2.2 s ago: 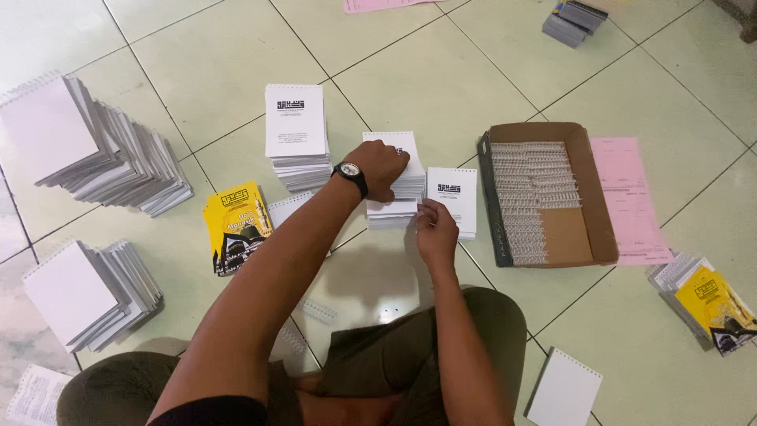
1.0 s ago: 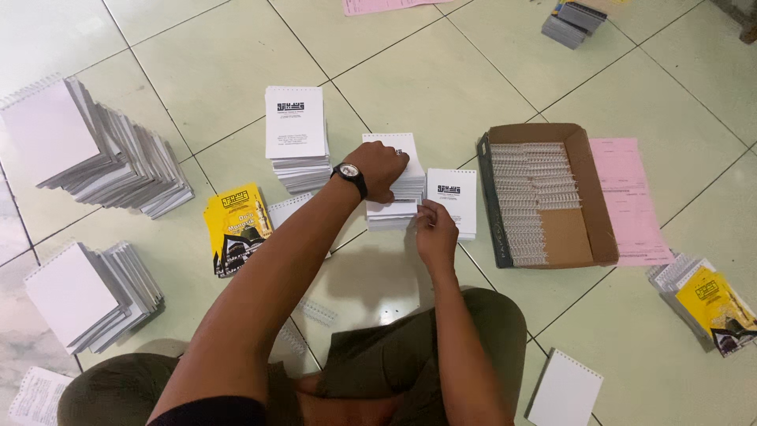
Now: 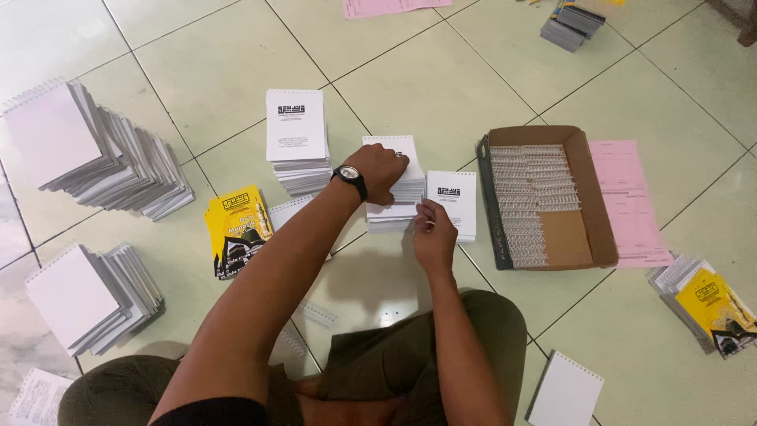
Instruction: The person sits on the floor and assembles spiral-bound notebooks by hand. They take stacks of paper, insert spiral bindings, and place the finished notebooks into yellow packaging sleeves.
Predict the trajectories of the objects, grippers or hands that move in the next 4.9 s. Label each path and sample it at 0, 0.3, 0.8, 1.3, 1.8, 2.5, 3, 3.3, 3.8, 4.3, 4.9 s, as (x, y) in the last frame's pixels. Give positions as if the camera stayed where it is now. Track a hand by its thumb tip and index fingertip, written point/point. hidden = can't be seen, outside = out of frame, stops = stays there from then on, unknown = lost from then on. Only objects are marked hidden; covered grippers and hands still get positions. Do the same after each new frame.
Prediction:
right hand: (421, 220)/(424, 201) (421, 220)/(423, 201) (422, 215)/(429, 196) (422, 218)/(430, 197) (422, 215)/(428, 199) (419, 215)/(426, 198) (416, 208)/(423, 198) (412, 203)/(422, 199) (416, 207)/(413, 202) (427, 219)/(425, 200) (416, 225)/(420, 199)

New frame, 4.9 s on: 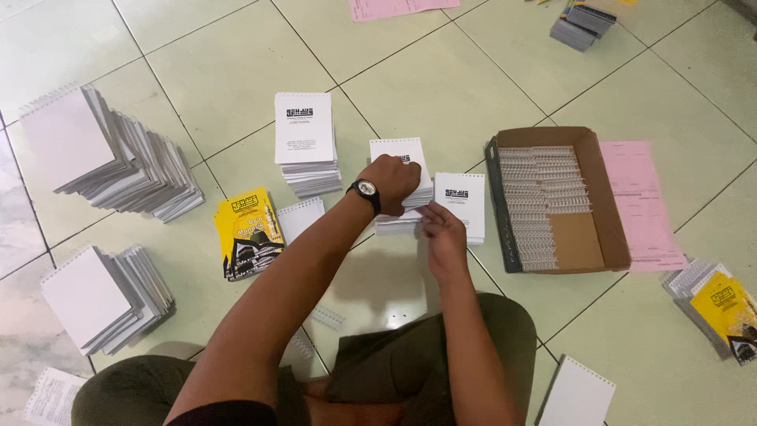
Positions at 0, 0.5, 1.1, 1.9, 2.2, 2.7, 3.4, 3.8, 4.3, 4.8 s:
thick stack of white printed pages: (401, 174) (403, 170) (402, 173) (432, 111) (416, 120) stops
left hand: (398, 210)/(408, 174) (400, 208)/(407, 175) (396, 218)/(400, 172) (392, 222)/(399, 208) (389, 224)/(399, 210) (390, 229)/(398, 208) (445, 266)/(435, 227) (385, 216)/(368, 194) (383, 217)/(374, 200) (384, 203)/(371, 191)
right hand: (424, 227)/(428, 201) (430, 217)/(436, 196) (426, 185)/(418, 192) (458, 123)/(454, 126) (415, 128)/(432, 137) (449, 186)/(462, 182) (457, 220)/(482, 220) (443, 211)/(449, 195) (435, 217)/(435, 197) (436, 216)/(436, 199)

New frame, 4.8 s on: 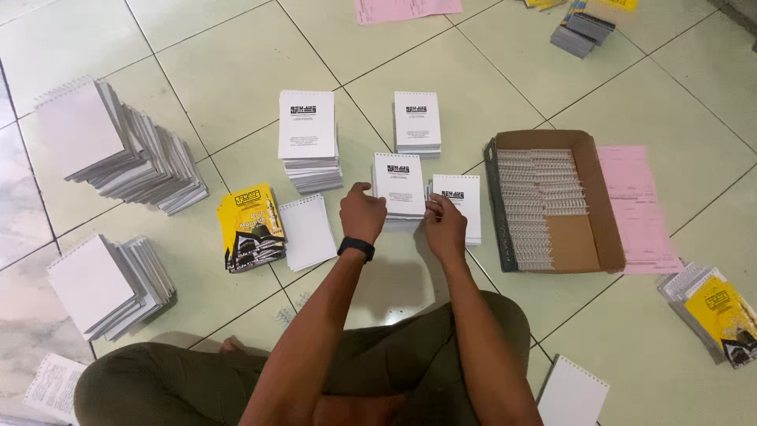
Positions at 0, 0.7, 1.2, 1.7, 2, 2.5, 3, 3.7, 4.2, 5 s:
thin stack of white printed pages: (399, 185) (401, 178) (409, 174) (400, 185) (400, 183) (402, 182) (400, 190) (373, 254) (363, 255) (383, 273)
left hand: (380, 199)/(368, 187) (379, 194)/(379, 185) (387, 218)/(391, 214) (383, 216)/(380, 221) (379, 209)/(382, 212) (359, 186)/(369, 186) (373, 210)/(369, 187) (356, 267)/(352, 252) (353, 264)/(344, 252) (368, 263)/(354, 248)
right hand: (431, 212)/(431, 196) (413, 207)/(406, 188) (422, 206)/(416, 186) (405, 213)/(398, 199) (407, 214)/(400, 198) (410, 211)/(402, 194) (394, 218)/(434, 185) (381, 272)/(384, 259) (371, 279)/(374, 282) (400, 290)/(419, 267)

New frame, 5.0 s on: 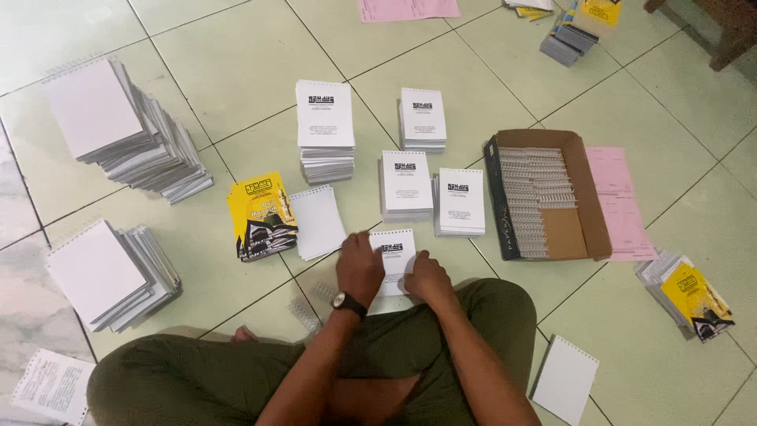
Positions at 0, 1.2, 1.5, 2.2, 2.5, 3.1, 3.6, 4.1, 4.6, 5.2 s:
left hand: (381, 251)/(368, 236) (413, 215)/(407, 189) (412, 206)/(403, 185) (415, 196)/(405, 186) (416, 192)/(405, 185) (415, 193)/(408, 182) (412, 207)/(405, 189) (412, 202)/(403, 192) stops
right hand: (410, 277)/(426, 256) (436, 214)/(438, 194) (426, 224)/(433, 205) (427, 220)/(432, 208) (429, 219)/(436, 208) (431, 220)/(437, 200) (433, 210)/(443, 193) (430, 214)/(439, 200) stops

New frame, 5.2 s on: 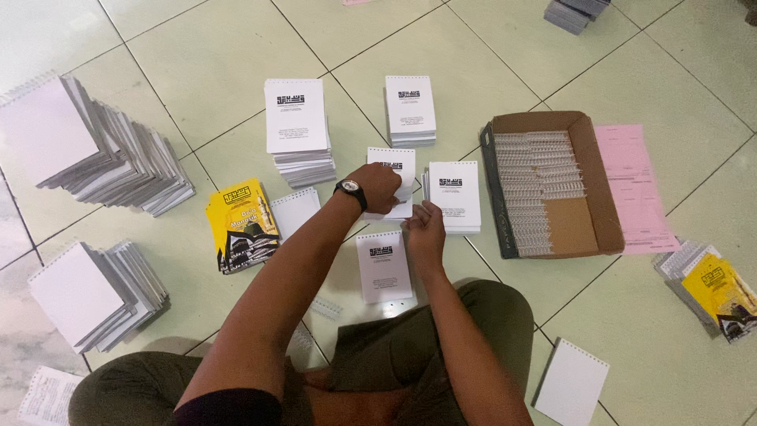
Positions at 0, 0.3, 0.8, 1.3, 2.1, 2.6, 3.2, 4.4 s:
thick stack of white printed pages: (390, 181) (390, 181) (390, 181) (390, 180) (402, 170) (467, 239) (402, 300) (305, 398)
left hand: (397, 201)/(390, 189) (395, 202)/(387, 191) (396, 201)/(388, 190) (396, 207)/(386, 194) (379, 238)/(389, 218) (395, 320)/(417, 288) (341, 285)/(371, 269) (251, 319)/(254, 358)
right hand: (413, 218)/(423, 202) (415, 219)/(426, 201) (413, 221)/(423, 203) (417, 175)/(405, 184) (421, 185)/(419, 185) (504, 254)/(496, 245) (426, 321)/(435, 291) outside/(320, 357)

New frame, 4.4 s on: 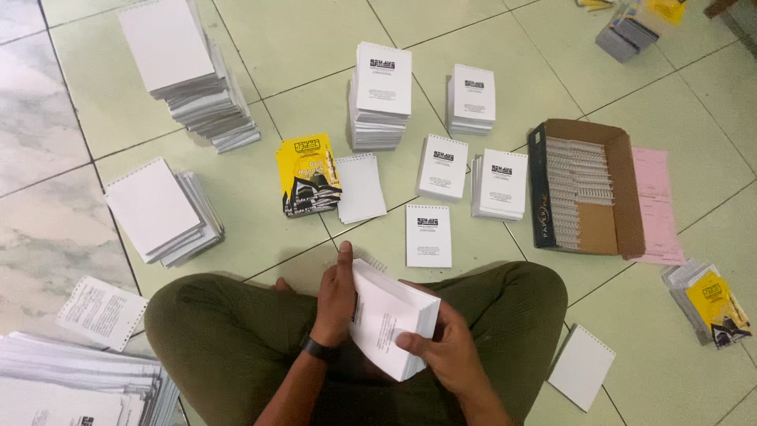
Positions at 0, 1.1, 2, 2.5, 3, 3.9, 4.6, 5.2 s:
thin stack of white printed pages: (428, 235) (428, 235) (428, 235) (428, 235) (438, 244) (461, 234) stops
thick stack of white printed pages: (390, 319) (206, 322) (428, 222) (472, 213) (472, 220) (394, 239) stops
left hand: (346, 245)/(341, 281) (260, 332)/(212, 313) (372, 217)/(375, 195) (399, 229)/(401, 213) (439, 247)/(435, 235) (407, 262)/(397, 240) (402, 254)/(396, 243) (403, 252)/(395, 242)
right hand: (399, 338)/(404, 288) (250, 322)/(252, 297) (445, 232)/(450, 237) (491, 238)/(493, 247) (490, 238)/(495, 249) (411, 254)/(417, 263) (448, 233)/(419, 246) (442, 236)/(419, 246)

